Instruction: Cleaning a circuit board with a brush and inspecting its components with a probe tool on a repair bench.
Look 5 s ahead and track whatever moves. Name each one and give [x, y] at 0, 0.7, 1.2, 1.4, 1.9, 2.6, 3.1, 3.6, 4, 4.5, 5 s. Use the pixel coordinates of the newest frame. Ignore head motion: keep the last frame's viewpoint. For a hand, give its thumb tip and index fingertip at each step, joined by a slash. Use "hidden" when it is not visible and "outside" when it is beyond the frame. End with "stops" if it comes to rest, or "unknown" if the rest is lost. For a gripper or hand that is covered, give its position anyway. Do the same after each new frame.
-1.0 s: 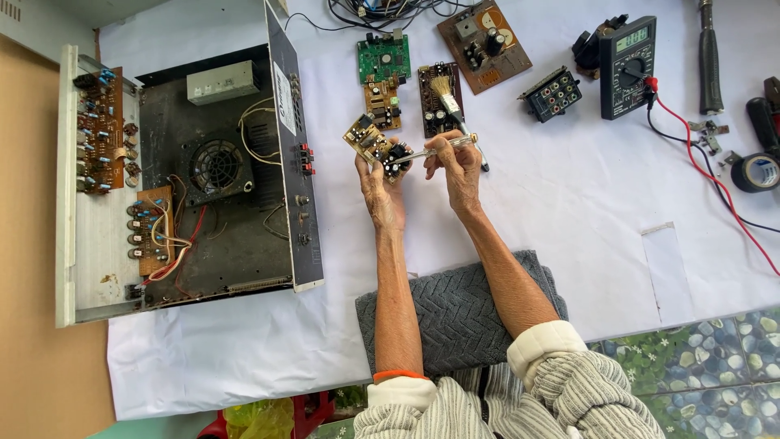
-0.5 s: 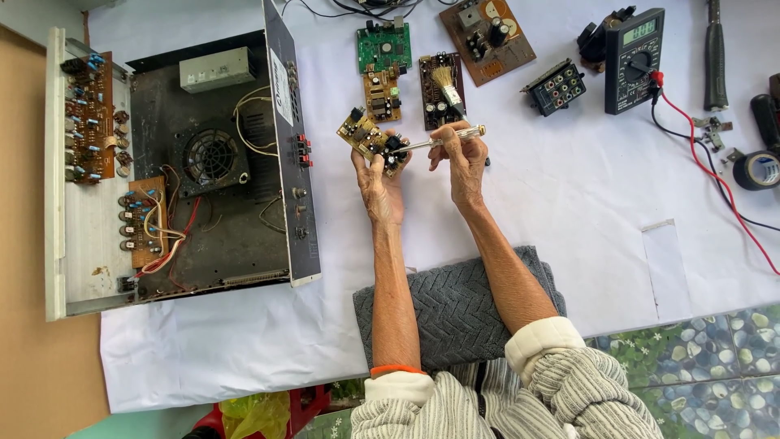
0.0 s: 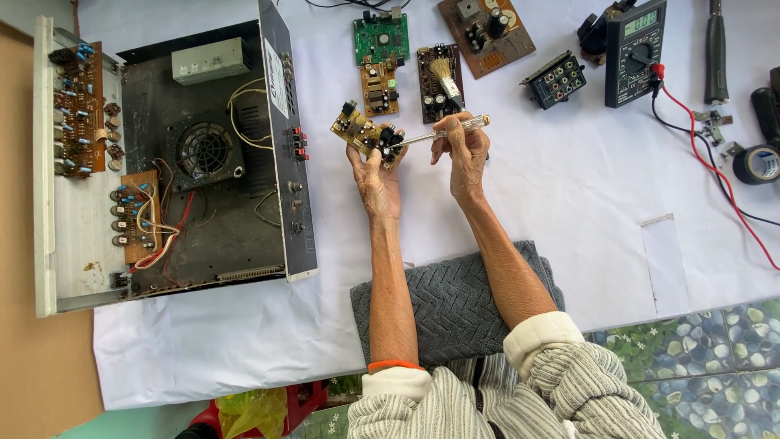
small yellow circuit board with black components: [369, 135] [364, 135] [364, 137] [366, 137] [363, 134] [352, 140] [365, 136] [372, 139] [369, 140] [375, 138] [376, 138]
clear-handled tester screwdriver: [442, 134] [438, 135] [442, 136] [440, 138] [444, 134] [435, 128] [422, 131] [455, 127] [480, 114] [487, 113] [482, 103]
left hand: [376, 148]/[351, 128] [374, 151]/[346, 132] [367, 151]/[345, 134] [368, 151]/[347, 132] [368, 149]/[343, 131] [350, 150]/[328, 138] [348, 149]/[356, 131] [351, 147]/[365, 129] [351, 147]/[360, 132] [356, 145]/[363, 130] [358, 145]/[364, 129]
right hand: [450, 118]/[435, 127] [443, 123]/[432, 132] [448, 121]/[434, 132] [444, 123]/[432, 133] [452, 119]/[438, 131] [429, 125]/[428, 123] [412, 139]/[407, 126] [436, 123]/[438, 112] [466, 111]/[467, 102] [478, 120]/[478, 111] [454, 130]/[469, 128]

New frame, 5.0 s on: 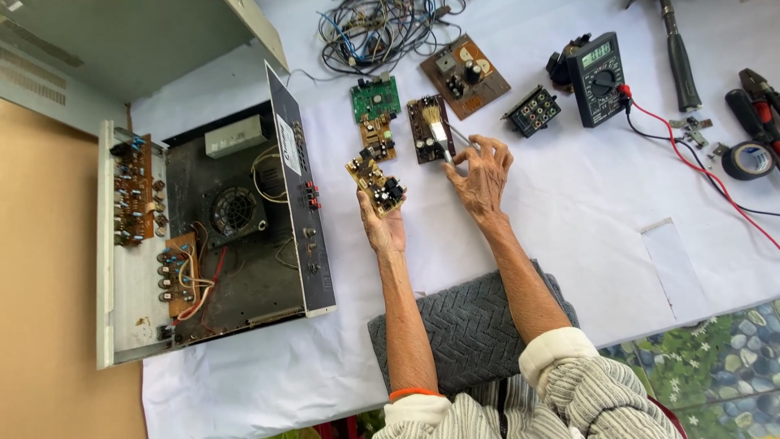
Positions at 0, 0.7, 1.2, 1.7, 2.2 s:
clear-handled tester screwdriver: [466, 143] [457, 160] stops
small paintbrush with dark handle: [445, 146] [456, 118] [415, 154] [435, 140] [436, 158]
right hand: [446, 168]/[458, 165] [464, 145]/[471, 142] [437, 161]/[436, 151] [461, 149]/[455, 144] [477, 141]/[461, 148]

